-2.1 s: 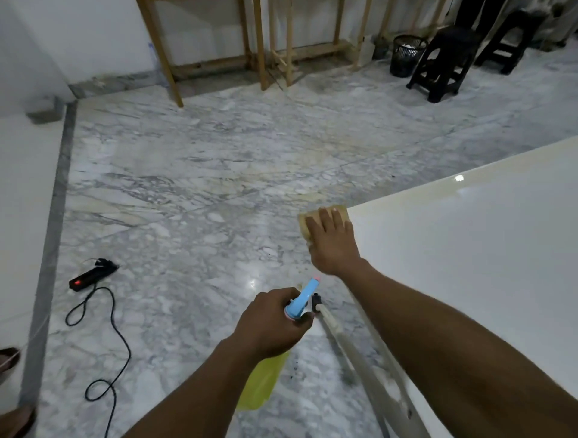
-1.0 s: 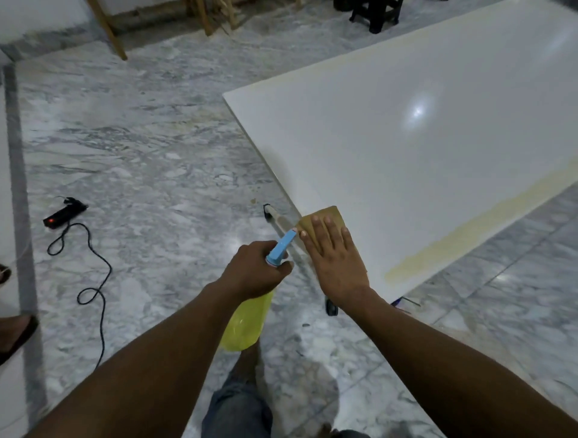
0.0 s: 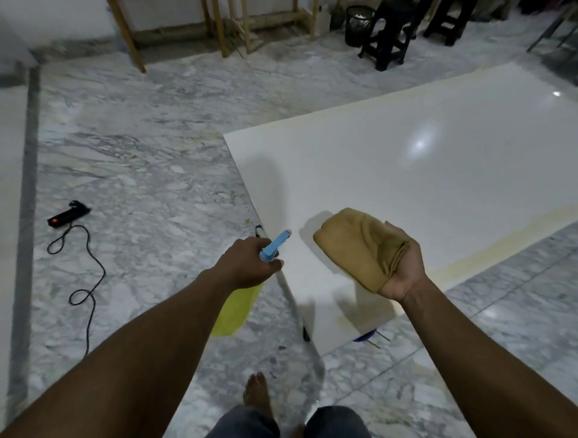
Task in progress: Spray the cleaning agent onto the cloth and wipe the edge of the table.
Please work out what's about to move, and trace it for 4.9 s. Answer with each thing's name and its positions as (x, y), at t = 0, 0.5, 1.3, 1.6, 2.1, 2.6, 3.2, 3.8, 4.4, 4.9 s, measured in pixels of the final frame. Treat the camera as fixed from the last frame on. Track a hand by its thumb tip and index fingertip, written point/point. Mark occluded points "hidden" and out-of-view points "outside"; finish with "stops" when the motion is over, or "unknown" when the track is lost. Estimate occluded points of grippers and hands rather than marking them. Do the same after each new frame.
yellow spray bottle with blue nozzle: (239, 300) (273, 313) (520, 437) (523, 407) (527, 409) (523, 391) outside outside outside outside
tan folded cloth: (360, 248) (312, 230) (429, 308) (412, 273) (331, 334) (348, 325) (447, 279) (514, 246) outside outside
left hand: (282, 261)/(276, 258) (283, 255)/(275, 258) (477, 358)/(475, 373) (474, 338)/(468, 354) (458, 360)/(465, 375) (458, 344)/(465, 359) (547, 313)/(557, 324) outside outside outside
right hand: (383, 226)/(353, 229) (312, 198)/(296, 218) (420, 279)/(407, 310) (402, 260)/(394, 278) (351, 346)/(319, 339) (365, 333)/(334, 331) (461, 285)/(434, 282) (527, 251)/(505, 247) outside outside

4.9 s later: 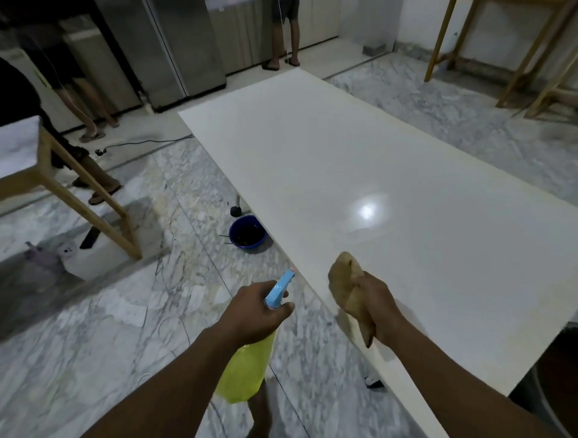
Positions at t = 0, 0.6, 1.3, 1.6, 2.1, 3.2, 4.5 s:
yellow spray bottle with blue nozzle: (250, 358) (201, 219) (189, 208) (194, 218) (245, 307) outside (231, 328)
tan folded cloth: (349, 291) (254, 169) (229, 144) (243, 162) (296, 238) (467, 433) (305, 252)
left hand: (291, 302)/(286, 297) (228, 187)/(221, 192) (211, 184)/(208, 186) (219, 190)/(214, 192) (269, 262)/(264, 264) (379, 406)/(370, 412) (266, 274)/(259, 277)
right hand: (352, 279)/(344, 280) (253, 150)/(249, 163) (225, 150)/(222, 143) (241, 172)/(238, 162) (291, 252)/(287, 233) outside/(461, 420) (329, 231)/(302, 240)

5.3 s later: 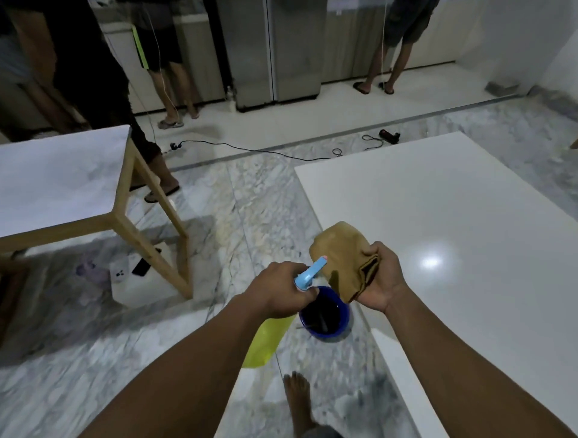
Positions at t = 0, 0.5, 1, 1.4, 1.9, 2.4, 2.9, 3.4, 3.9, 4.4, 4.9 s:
yellow spray bottle with blue nozzle: (271, 331) (262, 231) (262, 235) (260, 254) (258, 392) outside outside hidden hidden hidden outside
tan folded cloth: (344, 259) (318, 138) (301, 169) (312, 189) (361, 285) outside outside outside hidden hidden hidden
left hand: (315, 289)/(307, 291) (290, 199)/(283, 204) (288, 207)/(282, 212) (289, 224)/(282, 228) (304, 344)/(296, 341) outside outside unknown
right hand: (360, 254)/(339, 251) (316, 140)/(313, 147) (294, 185)/(290, 166) (304, 210)/(300, 188) (349, 311)/(343, 280) outside outside unknown

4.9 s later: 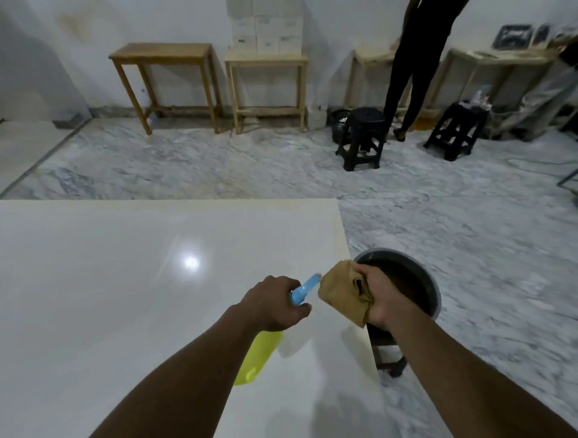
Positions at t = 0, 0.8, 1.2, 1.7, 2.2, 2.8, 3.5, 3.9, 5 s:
yellow spray bottle with blue nozzle: (262, 344) (297, 252) (296, 264) (287, 389) outside (327, 293) (313, 265) (313, 317) outside
tan folded cloth: (346, 292) (330, 200) (333, 219) (355, 324) (373, 435) (373, 246) (333, 204) (346, 264) (404, 427)
left hand: (310, 305)/(299, 303) (318, 221)/(311, 224) (319, 233)/(312, 236) (325, 335)/(315, 341) (340, 409)/(327, 415) (358, 263)/(348, 264) (329, 233)/(325, 234) (339, 274)/(333, 273) outside
right hand: (352, 266)/(337, 276) (319, 205)/(325, 198) (323, 227)/(327, 215) (340, 337)/(347, 314) outside/(361, 434) (385, 230)/(367, 236) (330, 216)/(333, 203) (344, 270)/(344, 259) (411, 405)/(391, 390)

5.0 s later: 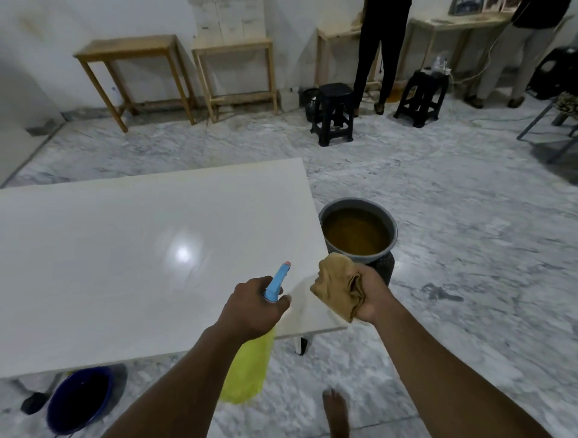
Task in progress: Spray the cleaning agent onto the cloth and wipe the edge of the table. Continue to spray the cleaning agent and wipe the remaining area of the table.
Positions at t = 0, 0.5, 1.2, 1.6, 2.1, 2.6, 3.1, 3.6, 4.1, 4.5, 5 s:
yellow spray bottle with blue nozzle: (251, 355) (270, 240) (258, 222) (237, 276) (221, 396) (299, 318) (423, 203) (415, 136) (404, 97) (369, 81) (297, 67)
tan folded cloth: (339, 284) (313, 198) (288, 170) (301, 230) (306, 360) (392, 269) (481, 158) (466, 92) (429, 60) (373, 46) (290, 34)
left hand: (289, 293)/(278, 300) (300, 209)/(290, 213) (274, 195)/(269, 199) (262, 236)/(256, 238) (260, 333)/(248, 339) (344, 269)/(327, 272) (457, 162)/(442, 167) (435, 108)/(427, 112) (414, 74)/(407, 78) (372, 59)/(365, 66) (292, 50)/(290, 52)
right hand: (341, 267)/(329, 263) (318, 180)/(306, 191) (278, 177)/(286, 168) (291, 243)/(298, 228) (311, 352)/(310, 361) (419, 241)/(385, 252) (508, 138)/(474, 148) (485, 74)/(461, 82) (442, 41)/(424, 51) (378, 27)/(366, 41) (289, 19)/(283, 32)

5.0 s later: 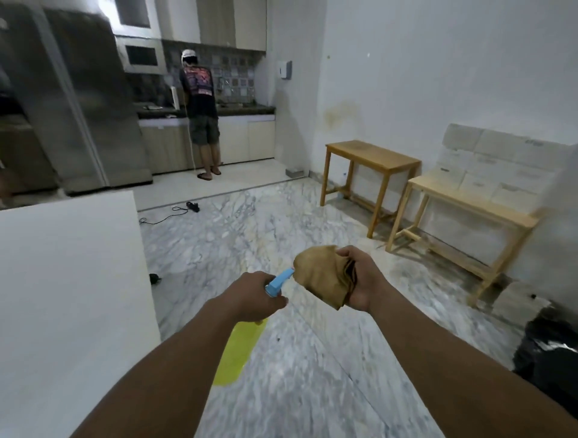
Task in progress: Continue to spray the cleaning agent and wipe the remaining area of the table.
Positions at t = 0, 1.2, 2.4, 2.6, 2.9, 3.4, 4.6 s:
yellow spray bottle with blue nozzle: (243, 338) (138, 203) (102, 194) (102, 197) (104, 203) (100, 234) (135, 334)
tan folded cloth: (324, 274) (164, 179) (119, 193) (121, 194) (121, 201) (124, 223) (138, 310)
left hand: (287, 300)/(276, 301) (158, 188)/(152, 188) (109, 182)/(104, 192) (109, 186)/(104, 195) (110, 192)/(105, 199) (105, 218)/(100, 223) (127, 301)/(120, 309)
right hand: (336, 252)/(321, 260) (170, 169)/(161, 176) (113, 194)/(113, 192) (116, 198)/(115, 194) (117, 206)/(115, 201) (119, 228)/(115, 223) (138, 320)/(124, 315)

